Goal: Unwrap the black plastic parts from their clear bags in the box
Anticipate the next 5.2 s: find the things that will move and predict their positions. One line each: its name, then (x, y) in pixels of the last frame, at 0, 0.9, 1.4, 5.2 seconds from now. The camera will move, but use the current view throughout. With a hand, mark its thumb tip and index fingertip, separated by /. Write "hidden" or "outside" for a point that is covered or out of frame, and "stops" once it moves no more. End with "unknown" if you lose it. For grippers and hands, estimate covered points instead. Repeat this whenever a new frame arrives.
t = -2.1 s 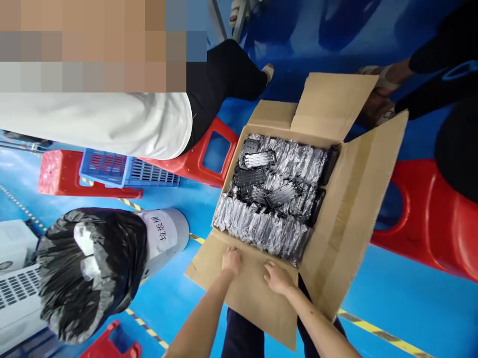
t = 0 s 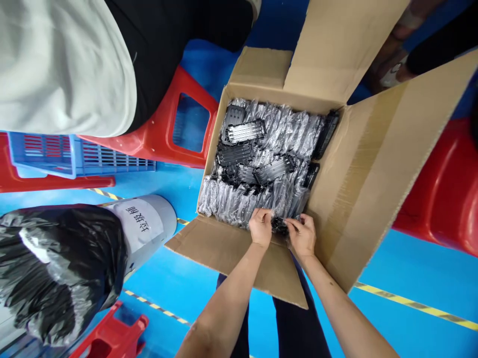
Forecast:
crumpled bunch of clear plastic bags: hidden (260, 232) (267, 236) (271, 269)
left hand: (268, 213)/(271, 214) (269, 243)/(265, 249) (263, 226)/(260, 217) (272, 253)/(267, 254)
right hand: (288, 221)/(285, 221) (303, 229)/(300, 233) unknown

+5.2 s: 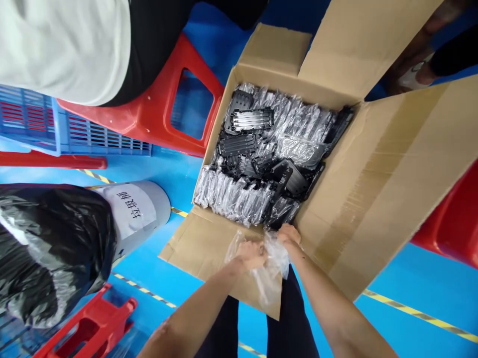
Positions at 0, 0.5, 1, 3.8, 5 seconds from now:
crumpled bunch of clear plastic bags: (265, 265) (263, 256) (260, 248) (275, 244) (248, 261)
clear plastic bag: hidden (321, 273) (327, 292) hidden hidden
clear plastic bag: hidden hidden hidden (284, 198) (283, 269)
right hand: (276, 227)/(280, 230) (336, 243)/(334, 235) (320, 256)/(320, 265) (300, 209)/(311, 213) (298, 239)/(293, 221)

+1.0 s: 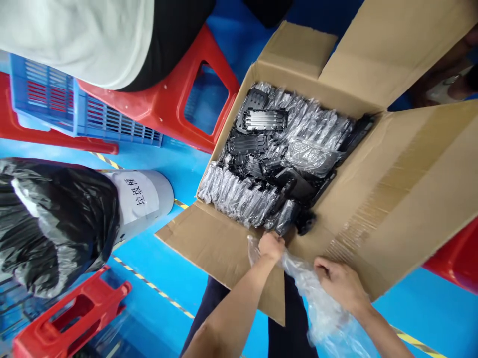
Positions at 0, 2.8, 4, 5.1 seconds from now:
crumpled bunch of clear plastic bags: (258, 252) (274, 249) (244, 263) (244, 253)
clear plastic bag: hidden (289, 203) (280, 276) (305, 275)
left hand: (283, 237)/(278, 239) (267, 216)/(267, 220) (237, 229)/(237, 232) (245, 225)/(242, 225)
right hand: (320, 268)/(318, 277) (305, 217)/(316, 223) (300, 247)/(296, 228) (305, 264)/(306, 258)

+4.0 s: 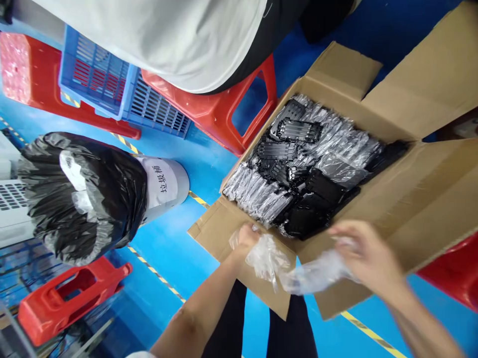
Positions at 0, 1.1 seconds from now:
clear plastic bag: (317, 271) (338, 273)
right hand: (338, 249)/(335, 232) (340, 265)/(338, 260)

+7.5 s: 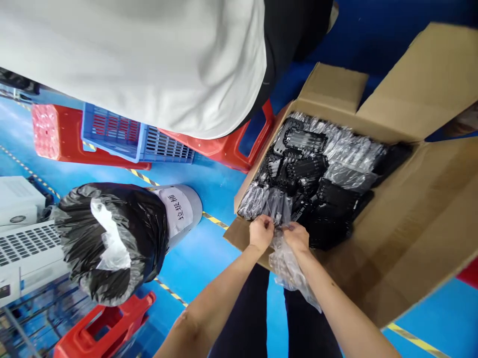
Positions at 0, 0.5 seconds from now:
crumpled bunch of clear plastic bags: (329, 276) (368, 291)
left hand: (273, 220)/(271, 222) (302, 217)/(298, 221)

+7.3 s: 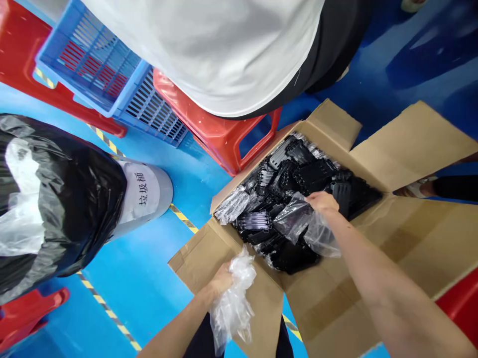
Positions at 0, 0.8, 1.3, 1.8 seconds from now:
crumpled bunch of clear plastic bags: hidden hidden (211, 289) (217, 280)
clear plastic bag: (308, 224) (293, 249) (278, 277) hidden
right hand: (304, 199)/(306, 200) (220, 221)/(223, 224) (285, 242)/(291, 247) (230, 224)/(231, 229)

